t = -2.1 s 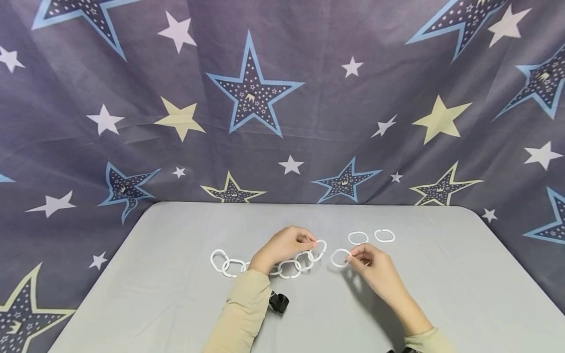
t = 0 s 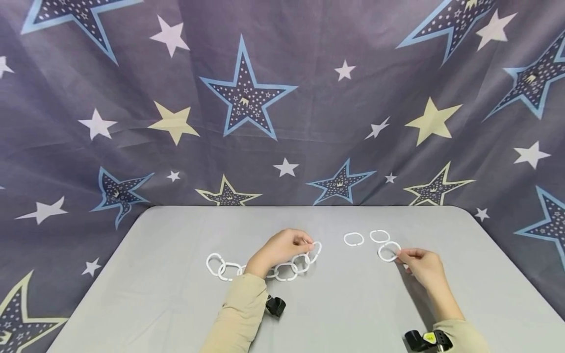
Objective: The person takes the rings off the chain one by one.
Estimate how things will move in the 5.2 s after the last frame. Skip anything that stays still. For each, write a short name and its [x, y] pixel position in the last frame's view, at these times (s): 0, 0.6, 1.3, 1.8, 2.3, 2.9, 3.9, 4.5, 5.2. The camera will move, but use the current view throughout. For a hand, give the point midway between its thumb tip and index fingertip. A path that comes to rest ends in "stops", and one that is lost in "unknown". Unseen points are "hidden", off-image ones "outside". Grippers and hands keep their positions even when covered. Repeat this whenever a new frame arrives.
right hand: [392, 253] [391, 258] [390, 257] [378, 253] [360, 252] [338, 258] [302, 264] stops

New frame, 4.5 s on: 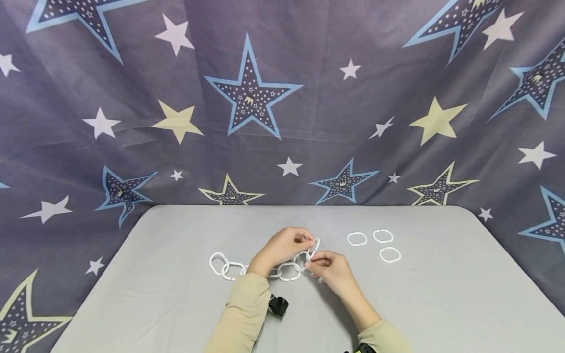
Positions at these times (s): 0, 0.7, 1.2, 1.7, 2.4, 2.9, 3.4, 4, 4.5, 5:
white plastic ring: [313, 248] [312, 249] [307, 246] [301, 247] [294, 251] [291, 252] [290, 252] [288, 251] [288, 249] [293, 239]
left hand: [309, 242] [307, 241] [301, 239] [293, 239] [284, 245] [281, 246] [279, 247] [276, 246] [279, 242] [283, 234]

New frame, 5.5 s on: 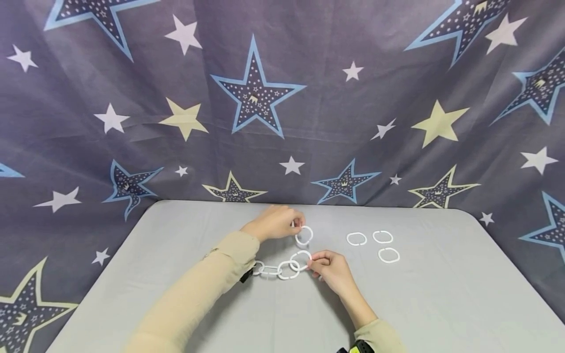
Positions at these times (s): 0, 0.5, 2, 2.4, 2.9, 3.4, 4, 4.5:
white plastic ring: [304, 235] [314, 239] [333, 237] stops
left hand: [295, 228] [307, 231] [329, 231] [326, 229] [323, 220] [311, 225] [290, 233] [283, 251]

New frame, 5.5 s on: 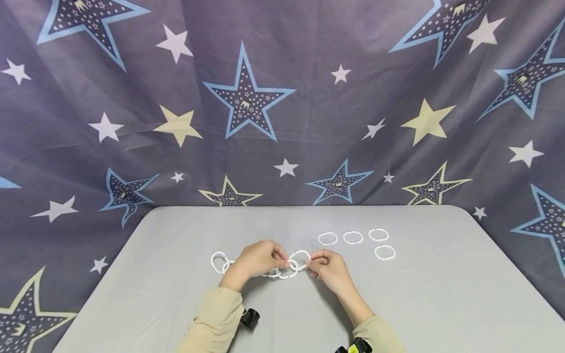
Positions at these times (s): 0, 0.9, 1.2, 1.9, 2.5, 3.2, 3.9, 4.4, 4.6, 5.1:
white plastic ring: [299, 260] [300, 260] [299, 262] [294, 268] [294, 270] [294, 274] [313, 259] [329, 250] [337, 247] [352, 247]
left hand: [283, 263] [280, 253] stops
right hand: [302, 260] [302, 256] [301, 257] [296, 261] [295, 262] [296, 265] [315, 253] [333, 247] [340, 245] [354, 246]

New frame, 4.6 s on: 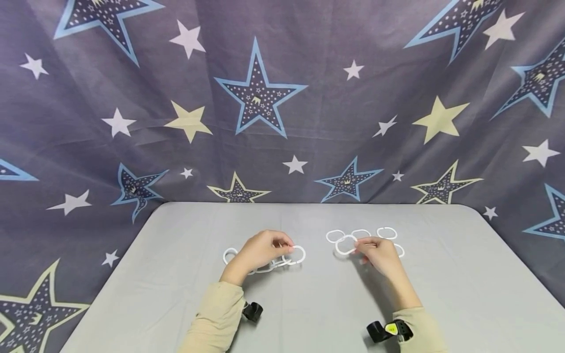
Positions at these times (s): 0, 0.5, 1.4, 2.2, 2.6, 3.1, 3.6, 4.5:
white plastic ring: [346, 245] [361, 245] [367, 250] stops
right hand: [349, 243] [363, 244] [370, 252] [371, 252] [370, 242] [345, 239] [321, 247] [289, 247]

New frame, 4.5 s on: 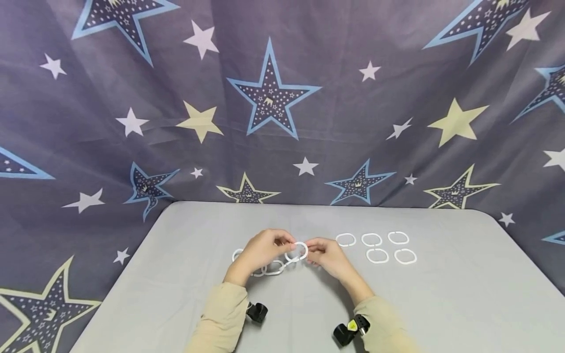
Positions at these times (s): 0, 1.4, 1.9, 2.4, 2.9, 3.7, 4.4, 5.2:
left hand: [291, 245] [287, 241] [287, 241] [293, 243] [290, 245] [278, 247] [274, 251] [268, 251]
right hand: [298, 250] [286, 257] stops

